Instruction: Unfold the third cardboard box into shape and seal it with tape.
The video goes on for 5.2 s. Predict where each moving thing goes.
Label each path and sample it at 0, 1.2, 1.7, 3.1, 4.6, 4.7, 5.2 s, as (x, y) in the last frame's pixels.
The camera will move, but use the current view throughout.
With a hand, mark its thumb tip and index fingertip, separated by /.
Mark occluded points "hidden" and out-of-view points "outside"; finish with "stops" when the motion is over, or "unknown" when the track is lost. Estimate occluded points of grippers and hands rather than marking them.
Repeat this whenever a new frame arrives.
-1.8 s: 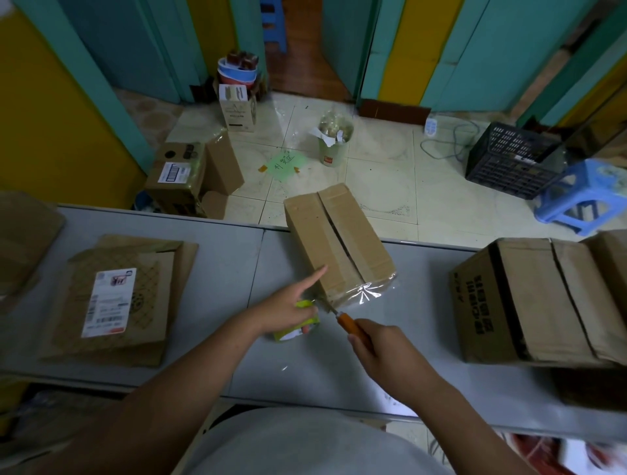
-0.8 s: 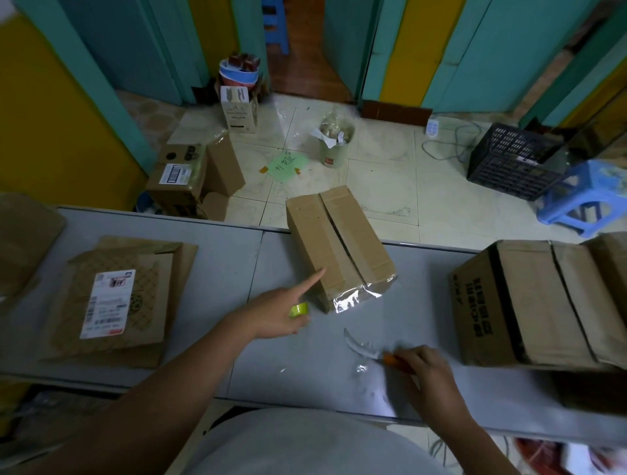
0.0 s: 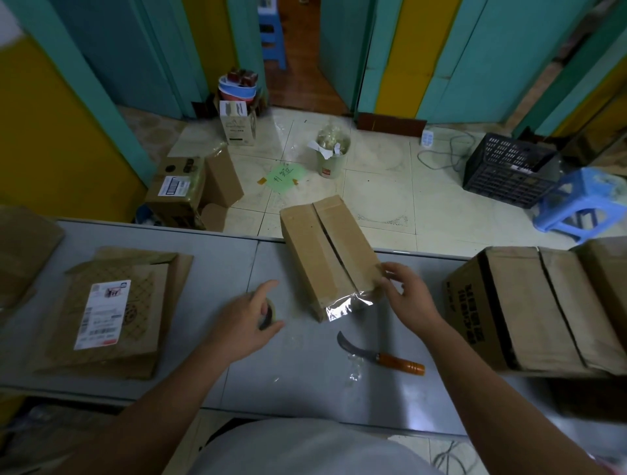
left hand: (285, 322)/(279, 279) (305, 301)/(307, 297) (322, 302)/(306, 289) (307, 302)/(304, 274) (289, 302)/(288, 302) stops
right hand: (379, 279)/(380, 266) (370, 311)/(378, 282) (370, 301)/(384, 279) (370, 306)/(374, 276) (372, 318)/(372, 312) stops

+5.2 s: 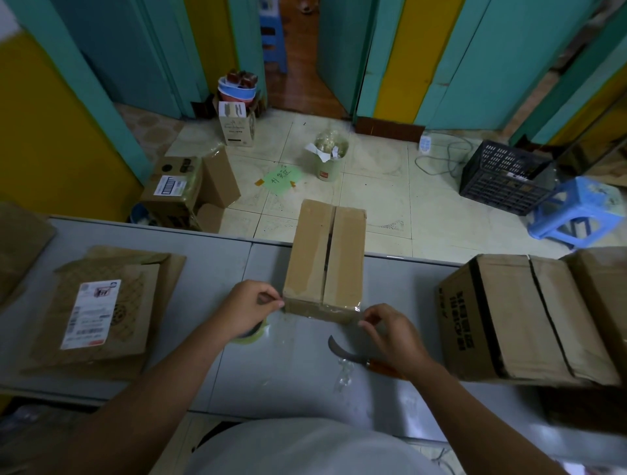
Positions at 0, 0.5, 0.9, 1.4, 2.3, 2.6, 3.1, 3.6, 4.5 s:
small brown cardboard box: (326, 260) (326, 260) (325, 260) (327, 258) (331, 259) (331, 258) (334, 264) (348, 277) (338, 266)
left hand: (281, 305)/(281, 303) (278, 301)/(279, 300) (281, 303)/(281, 304) (290, 308)/(290, 308) (307, 311)/(305, 309) (302, 304)/(299, 298) (310, 274)/(297, 256) (310, 253)/(308, 226) (318, 278)/(304, 252)
right hand: (362, 324)/(363, 321) (368, 315)/(364, 314) (365, 309)/(363, 308) (361, 296)/(369, 287) (328, 311)/(326, 278) (331, 311)/(329, 281) (349, 300)/(357, 303) (386, 270)/(399, 260) (364, 310)/(373, 314)

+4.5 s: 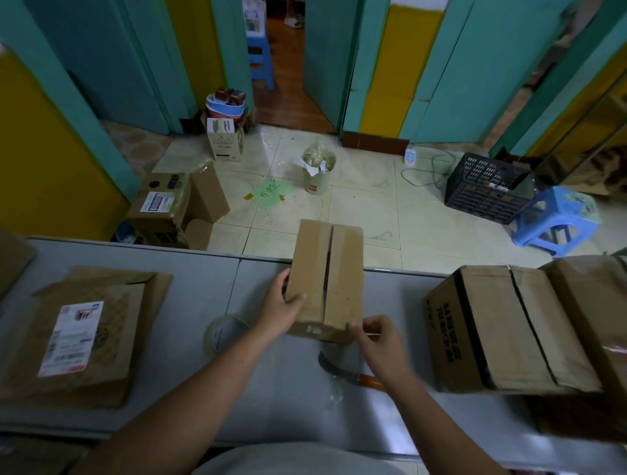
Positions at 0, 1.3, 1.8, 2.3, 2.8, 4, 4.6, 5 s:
yellow-green roll of clear tape: (227, 337) (265, 283) (288, 286) (302, 289) (299, 303) (280, 319) (244, 325) (242, 318)
left hand: (306, 294)/(292, 267) (281, 308)/(280, 297) (302, 294)/(291, 300) (311, 286)/(307, 296) (312, 289)/(303, 307) (292, 301)/(276, 321) (278, 310)/(248, 321) (278, 314)/(240, 305)
right hand: (352, 325)/(362, 328) (288, 296)/(287, 265) (316, 273)/(313, 279) (326, 266)/(329, 274) (349, 265)/(347, 277) (374, 270)/(371, 281) (381, 282)/(378, 290) (371, 320)/(367, 332)

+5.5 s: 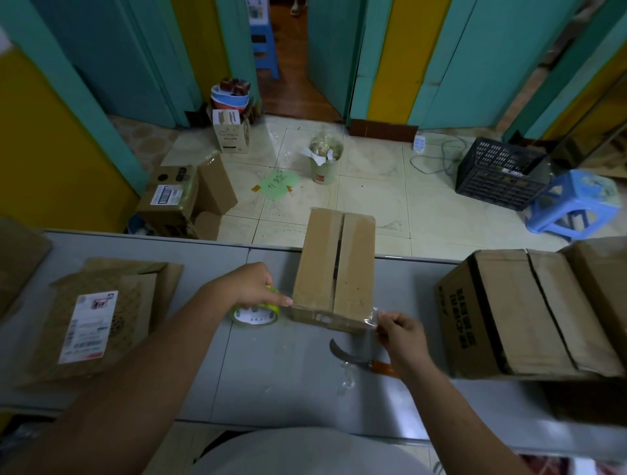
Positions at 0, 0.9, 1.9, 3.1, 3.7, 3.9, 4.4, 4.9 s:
small brown cardboard box: (335, 268) (335, 268) (315, 251) (318, 252) stops
yellow-green roll of clear tape: (256, 306) (262, 306) (319, 329) (309, 330) stops
curved knife with orange handle: (370, 365) (370, 365) (370, 365) (386, 332) (343, 313) (336, 304) (372, 337) (392, 382)
left hand: (292, 304)/(260, 294) (293, 307)/(282, 295) (336, 307)/(315, 289) (327, 311)/(331, 271) (331, 310)/(330, 272) (324, 311)/(329, 273) (323, 310)/(330, 273) (319, 316)/(328, 274)
right hand: (379, 314)/(374, 325) (369, 314)/(370, 318) (370, 258)/(370, 254) (392, 346)/(389, 345) (343, 312)/(358, 329) (336, 304)/(343, 311) (378, 346)/(382, 359) (399, 398)/(395, 387)

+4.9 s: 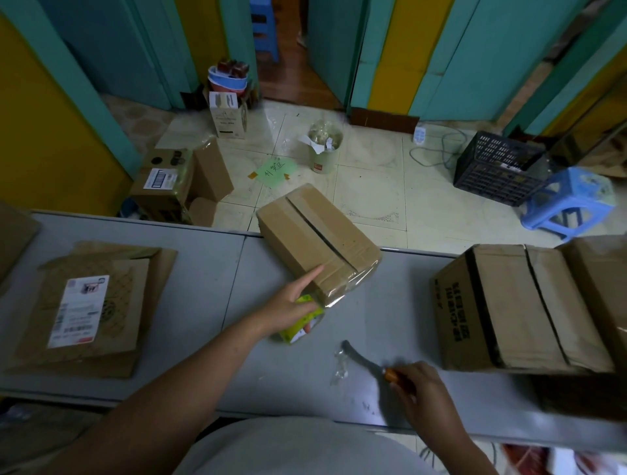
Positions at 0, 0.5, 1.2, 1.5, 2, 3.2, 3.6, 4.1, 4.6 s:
yellow-green roll of clear tape: (301, 320) (296, 326) (280, 315) (256, 317) (251, 325) stops
curved knife with orange handle: (385, 372) (373, 342) (370, 354) stops
left hand: (315, 306)/(325, 264) (310, 310)/(320, 269) (296, 321)/(305, 267) (281, 333)/(284, 273) (308, 293)/(297, 261) (316, 302)/(319, 290) (309, 301)/(315, 291) (295, 298)/(307, 289) (280, 300)/(292, 279)
right hand: (391, 389)/(388, 377) (380, 355)/(373, 349) (375, 366)/(373, 359) (379, 345)/(382, 325) (367, 263)/(370, 245) (326, 304)/(328, 290) (331, 306)/(328, 290) (345, 306)/(334, 289) (358, 306)/(353, 280)

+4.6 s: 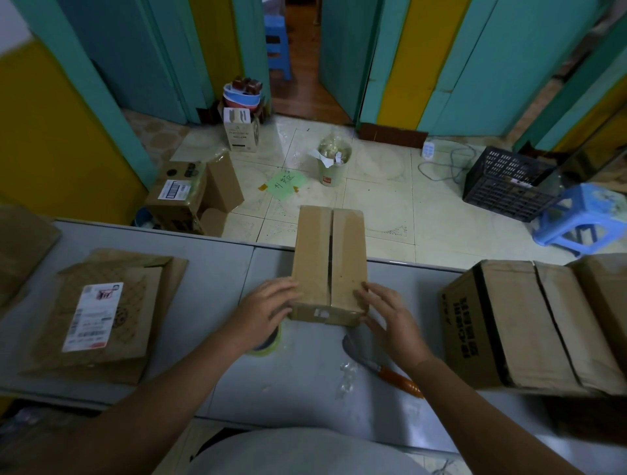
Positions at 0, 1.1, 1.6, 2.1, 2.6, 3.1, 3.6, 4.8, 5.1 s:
small brown cardboard box: (330, 263) (331, 278) (333, 275) (334, 271) (335, 271) (333, 270) (334, 269) (339, 255) (330, 242)
left hand: (287, 310)/(300, 290) (281, 317)/(279, 316) (287, 320)/(286, 318) (292, 309)/(289, 303) (294, 312)/(305, 296) (282, 349)/(270, 325) (277, 345)/(270, 330) (302, 256)/(297, 244) (329, 262)/(316, 246)
right hand: (365, 319)/(360, 293) (369, 336)/(367, 320) (360, 338)/(356, 315) (364, 329)/(357, 305) (370, 328)/(363, 303) (355, 334)/(356, 307) (358, 315)/(363, 292) (364, 270)/(356, 276) (335, 276)/(351, 257)

